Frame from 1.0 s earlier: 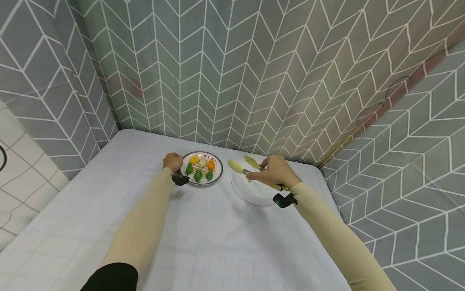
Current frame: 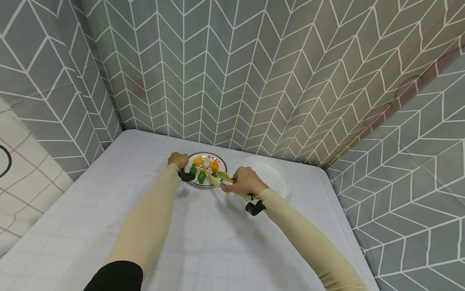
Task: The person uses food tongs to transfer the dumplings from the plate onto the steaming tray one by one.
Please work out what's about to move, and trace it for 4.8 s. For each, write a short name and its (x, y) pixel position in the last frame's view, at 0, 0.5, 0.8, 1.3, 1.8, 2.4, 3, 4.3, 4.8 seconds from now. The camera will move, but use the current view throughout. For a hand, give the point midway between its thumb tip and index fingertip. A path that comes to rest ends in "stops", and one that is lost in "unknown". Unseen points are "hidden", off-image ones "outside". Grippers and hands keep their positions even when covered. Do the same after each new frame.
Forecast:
yellow food tongs: (231, 185) (229, 185) (231, 184) (248, 174) (267, 170) (272, 177) (269, 178) (277, 162) (244, 169)
green dumpling: (214, 175) (214, 174) (215, 174) (228, 162) (249, 159) (255, 168) (255, 169) (254, 172) (254, 172)
right hand: (226, 192) (225, 191) (226, 193) (239, 178) (260, 174) (265, 181) (264, 180) (276, 169) (241, 175)

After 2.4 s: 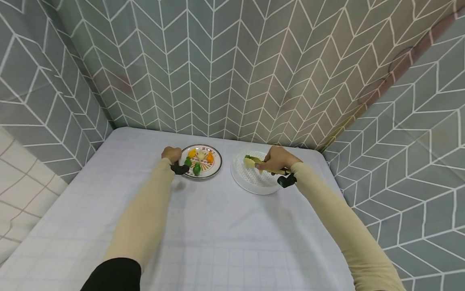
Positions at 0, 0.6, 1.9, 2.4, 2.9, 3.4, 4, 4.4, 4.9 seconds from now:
yellow food tongs: (265, 166) (263, 167) (268, 150) (236, 159) (233, 163) (229, 163) (226, 164) (226, 163) (230, 162)
right hand: (259, 169) (258, 169) (268, 157) (233, 166) (229, 167) (225, 168) (224, 170) (224, 169) (227, 166)

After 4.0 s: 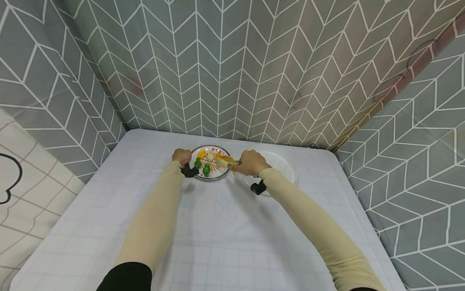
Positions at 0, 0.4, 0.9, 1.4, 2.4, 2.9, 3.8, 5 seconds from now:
yellow food tongs: (235, 165) (235, 164) (240, 162) (261, 149) (283, 164) (281, 167) (283, 171) (248, 166)
orange dumpling: (219, 156) (219, 156) (223, 154) (243, 141) (267, 157) (265, 160) stops
right hand: (233, 171) (233, 170) (236, 167) (258, 157) (283, 170) (280, 171) (286, 177) (250, 176)

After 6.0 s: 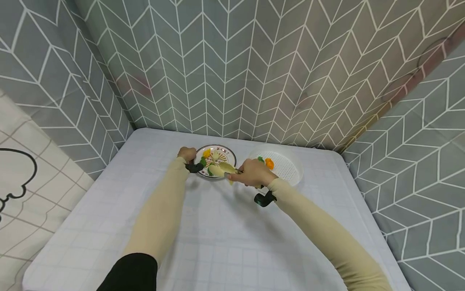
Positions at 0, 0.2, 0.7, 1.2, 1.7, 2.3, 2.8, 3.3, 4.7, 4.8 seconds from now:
yellow food tongs: (234, 173) (232, 175) (231, 177) (230, 176) (232, 176) (239, 173) (250, 170) (270, 163) (299, 169) (298, 169)
green dumpling: (210, 171) (210, 171) (210, 171) (214, 166) (215, 166) (222, 164) (234, 159) (253, 152) (284, 159) (283, 160)
right hand: (233, 182) (230, 184) (229, 186) (228, 185) (229, 185) (236, 180) (248, 176) (268, 168) (297, 173) (297, 174)

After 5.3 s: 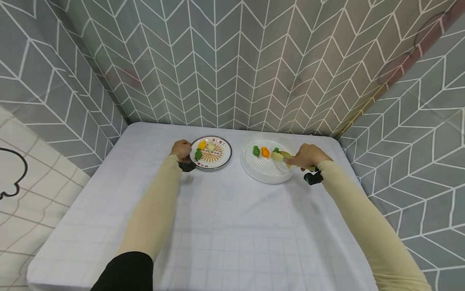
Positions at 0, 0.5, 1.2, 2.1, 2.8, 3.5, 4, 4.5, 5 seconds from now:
yellow food tongs: (291, 160) (297, 163) (282, 148) (234, 160) (225, 158) (224, 155) (226, 156) (234, 157) (254, 155)
pale white dumpling: (211, 146) (211, 146) (211, 146) (211, 146) (211, 146) (211, 147) (213, 148) (219, 150) (236, 148)
right hand: (291, 165) (300, 166) (283, 156) (232, 170) (224, 167) (222, 162) (226, 164) (230, 164) (250, 161)

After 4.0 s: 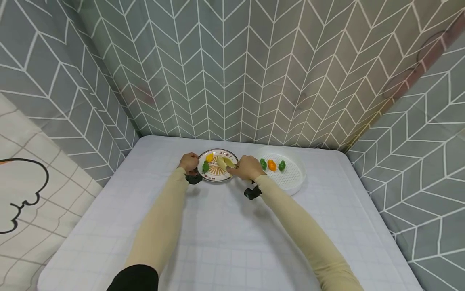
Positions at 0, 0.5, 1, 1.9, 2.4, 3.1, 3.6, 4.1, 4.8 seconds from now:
yellow food tongs: (233, 167) (240, 168) (260, 166) (280, 176) (280, 179) (280, 181) (285, 175) (256, 174) (223, 179)
pale white dumpling: (220, 159) (226, 161) (243, 159) (263, 171) (262, 174) stops
right hand: (233, 174) (237, 175) (256, 172) (279, 184) (278, 186) (280, 188) (284, 183) (253, 178) (222, 187)

